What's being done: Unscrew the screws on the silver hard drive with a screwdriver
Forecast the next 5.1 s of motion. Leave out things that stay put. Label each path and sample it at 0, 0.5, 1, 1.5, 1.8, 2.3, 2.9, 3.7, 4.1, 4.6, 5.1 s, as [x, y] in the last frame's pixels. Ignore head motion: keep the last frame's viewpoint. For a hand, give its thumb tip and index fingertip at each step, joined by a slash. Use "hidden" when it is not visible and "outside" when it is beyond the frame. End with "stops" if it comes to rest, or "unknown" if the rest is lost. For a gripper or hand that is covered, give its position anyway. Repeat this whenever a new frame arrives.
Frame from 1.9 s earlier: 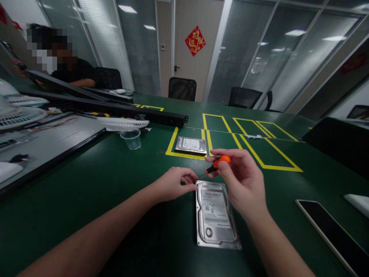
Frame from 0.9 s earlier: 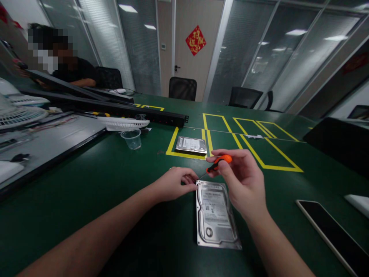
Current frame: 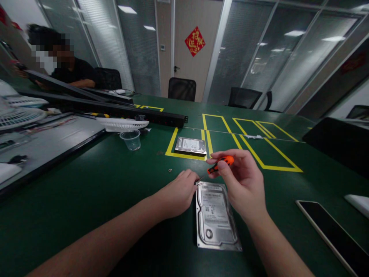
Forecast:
right hand: [219, 161]/[221, 156] [227, 159]/[218, 149] [224, 159]/[217, 152] [224, 160]/[216, 151] [217, 164]/[219, 155] [216, 165]/[220, 153] [224, 161]/[220, 147] [218, 164]/[222, 157] [222, 162]/[219, 155] [218, 164]/[216, 155] [222, 163]/[217, 153]

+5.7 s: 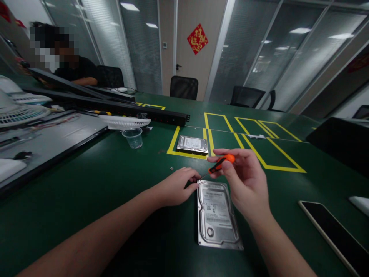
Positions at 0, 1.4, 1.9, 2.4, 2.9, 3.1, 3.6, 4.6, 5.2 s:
right hand: [223, 161]/[224, 155] [227, 161]/[221, 153] [229, 161]/[221, 151] [230, 160]/[220, 149] [231, 160]/[220, 150] [225, 161]/[224, 155] [226, 161]/[222, 154] [232, 159]/[221, 151] [228, 161]/[222, 154]

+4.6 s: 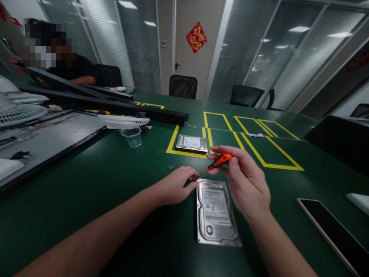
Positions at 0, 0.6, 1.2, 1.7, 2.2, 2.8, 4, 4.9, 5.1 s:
right hand: [231, 157]/[220, 149] [227, 159]/[221, 153] [222, 161]/[224, 154] [225, 159]/[223, 153] [226, 158]/[223, 152] [223, 160]/[227, 155] [226, 161]/[220, 150] [222, 160]/[221, 153] [228, 159]/[222, 145]

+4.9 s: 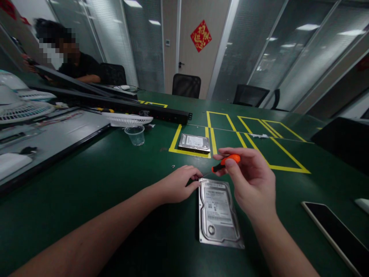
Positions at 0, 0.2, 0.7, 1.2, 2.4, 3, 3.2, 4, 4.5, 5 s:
right hand: [227, 160]/[226, 153] [233, 159]/[227, 144] [235, 157]/[227, 147] [235, 157]/[227, 147] [236, 157]/[226, 149] [231, 159]/[227, 152] [230, 160]/[227, 150] [236, 158]/[225, 149] stops

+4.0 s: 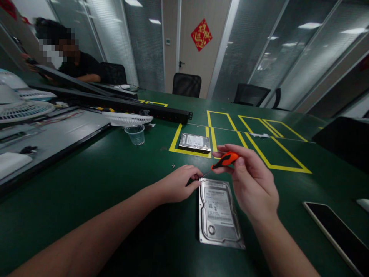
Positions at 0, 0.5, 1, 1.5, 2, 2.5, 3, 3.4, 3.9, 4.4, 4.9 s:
orange and black screwdriver: [221, 162] [222, 162] [221, 162] [221, 162] [221, 162] [220, 162] [217, 157] [210, 152] stops
right hand: [237, 157]/[226, 148] [236, 157]/[226, 147] [235, 158]/[226, 146] [232, 159]/[226, 148] [231, 159]/[226, 147] [226, 160]/[224, 147] [217, 152]/[224, 144] [211, 146]/[212, 138] [214, 149]/[217, 140] [214, 150]/[213, 138] [216, 151]/[211, 136]

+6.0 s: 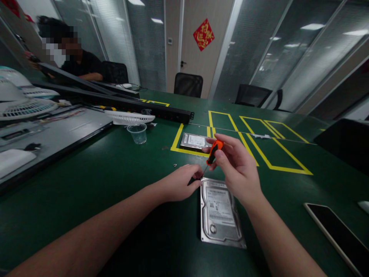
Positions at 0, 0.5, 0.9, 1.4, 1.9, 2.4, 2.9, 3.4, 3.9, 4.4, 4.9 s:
right hand: [216, 153]/[215, 137] [212, 154]/[215, 138] [214, 151]/[223, 143] [217, 150]/[224, 143] [217, 151]/[222, 143] [217, 151]/[224, 144] [219, 151]/[219, 143] [220, 151]/[222, 144] stops

